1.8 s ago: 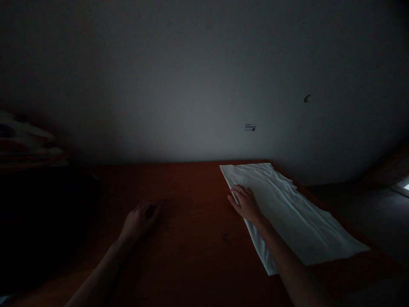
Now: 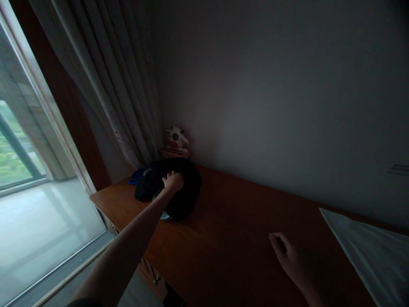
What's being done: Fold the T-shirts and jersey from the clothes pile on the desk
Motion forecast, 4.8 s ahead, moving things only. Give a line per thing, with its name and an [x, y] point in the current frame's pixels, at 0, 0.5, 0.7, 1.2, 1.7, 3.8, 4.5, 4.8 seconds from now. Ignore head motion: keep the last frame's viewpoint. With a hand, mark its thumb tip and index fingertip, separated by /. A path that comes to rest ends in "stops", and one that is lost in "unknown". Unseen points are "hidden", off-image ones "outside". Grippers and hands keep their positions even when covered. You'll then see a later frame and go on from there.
black T-shirt with white trim and red print: [180, 186] [211, 175] [267, 234] [267, 239] [259, 217] [252, 213] [250, 208] [250, 210]
left hand: [183, 176]/[181, 176] [244, 159]/[245, 158] [272, 201]/[274, 203] [260, 252]/[256, 232] [241, 199]/[247, 206] [226, 194]/[224, 186] [218, 190]/[219, 191] unknown
right hand: [269, 235]/[269, 240] [300, 231]/[305, 221] [308, 231]/[311, 222] [290, 227]/[298, 225] [273, 239]/[292, 220] [309, 231]/[312, 230] [320, 238]/[322, 235] [323, 240]/[340, 237]

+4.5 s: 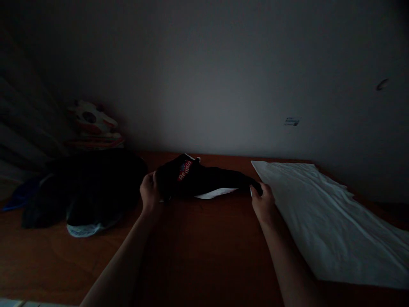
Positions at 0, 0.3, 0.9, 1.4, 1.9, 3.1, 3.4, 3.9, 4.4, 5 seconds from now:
black T-shirt with white trim and red print: [201, 181] [201, 183] [196, 186] [205, 210] [202, 217] [212, 222] [213, 222] [214, 221] [208, 222] [206, 224]
right hand: [251, 186]/[252, 183] [253, 187]/[262, 180] [228, 200]/[224, 201] [224, 196]/[223, 185] [217, 201]/[218, 201] [246, 186]/[250, 181] [239, 191]/[240, 185] [245, 190]/[244, 184] [246, 186]/[250, 178] [240, 246]/[234, 239]

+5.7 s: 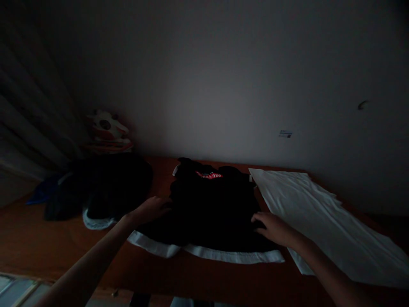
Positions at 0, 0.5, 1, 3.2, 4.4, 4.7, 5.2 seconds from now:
black T-shirt with white trim and red print: [210, 215] [209, 223] [204, 235] [208, 228] [202, 223] [202, 224] [204, 230]
left hand: [169, 208]/[173, 204] [151, 240]/[150, 242] [169, 231]/[170, 218] [157, 186]/[160, 178] [185, 194]/[187, 194] [185, 193]/[187, 194] [187, 186]/[187, 184]
right hand: [258, 229]/[250, 222] [281, 263]/[283, 262] [257, 251]/[255, 248] [271, 193]/[281, 189] [219, 173]/[222, 170] [226, 178]/[224, 176] [231, 194]/[227, 190]

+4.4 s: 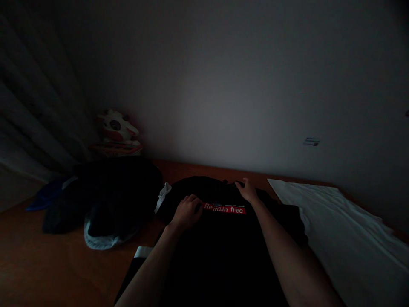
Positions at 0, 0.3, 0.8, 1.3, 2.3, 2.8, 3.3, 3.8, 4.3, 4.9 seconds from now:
black T-shirt with white trim and red print: [219, 243] [220, 246] [223, 255] [228, 257] [227, 249] [225, 247] [226, 248] [224, 248] [232, 250] [228, 252]
left hand: [200, 206]/[202, 206] [200, 206]/[202, 206] [204, 198]/[203, 195] [212, 195]/[211, 190] [213, 190]/[211, 185] [213, 196]/[201, 184] [210, 192]/[208, 186] [238, 207]/[248, 203] [247, 194]/[246, 196] [249, 200]/[246, 197]
right hand: [237, 183]/[239, 179] [247, 189]/[244, 187] [255, 211]/[249, 205] [258, 214]/[251, 207] [243, 196]/[250, 186] [244, 200]/[251, 193] [284, 205]/[293, 203] [297, 213]/[301, 210] [271, 214]/[272, 204] [288, 234]/[278, 228]

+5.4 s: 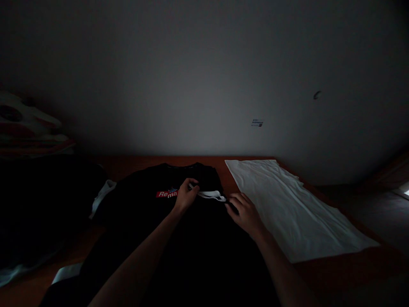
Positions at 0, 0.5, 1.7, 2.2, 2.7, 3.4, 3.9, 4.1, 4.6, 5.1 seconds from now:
black T-shirt with white trim and red print: [182, 237] [183, 239] [177, 238] [173, 241] [171, 242] [170, 243] [173, 243] [173, 243] [177, 241] [177, 241]
left hand: [196, 188]/[198, 183] [195, 190]/[197, 183] [113, 190]/[105, 192] [102, 188]/[98, 189] [154, 219]/[162, 205] [134, 213]/[143, 206] [145, 220]/[146, 216] [141, 208]/[145, 209] [163, 190]/[157, 180] [160, 206]/[159, 195]
right hand: [229, 205]/[223, 202] [224, 210]/[220, 207] [226, 204]/[222, 204] [203, 188]/[203, 192] [179, 204]/[175, 192] [167, 196]/[169, 197] [177, 192]/[174, 190] [172, 196]/[173, 191] [180, 193]/[185, 185] [191, 185]/[194, 184]

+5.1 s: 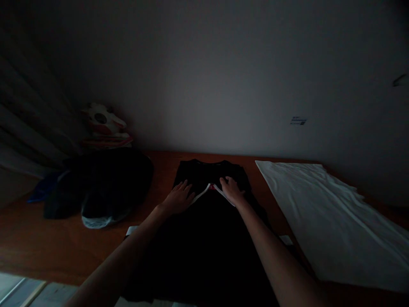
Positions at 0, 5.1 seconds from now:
black T-shirt with white trim and red print: [208, 230] [223, 199]
left hand: [194, 195]/[192, 186] [165, 208]/[157, 213]
right hand: [222, 180]/[224, 180] [277, 226]/[285, 233]

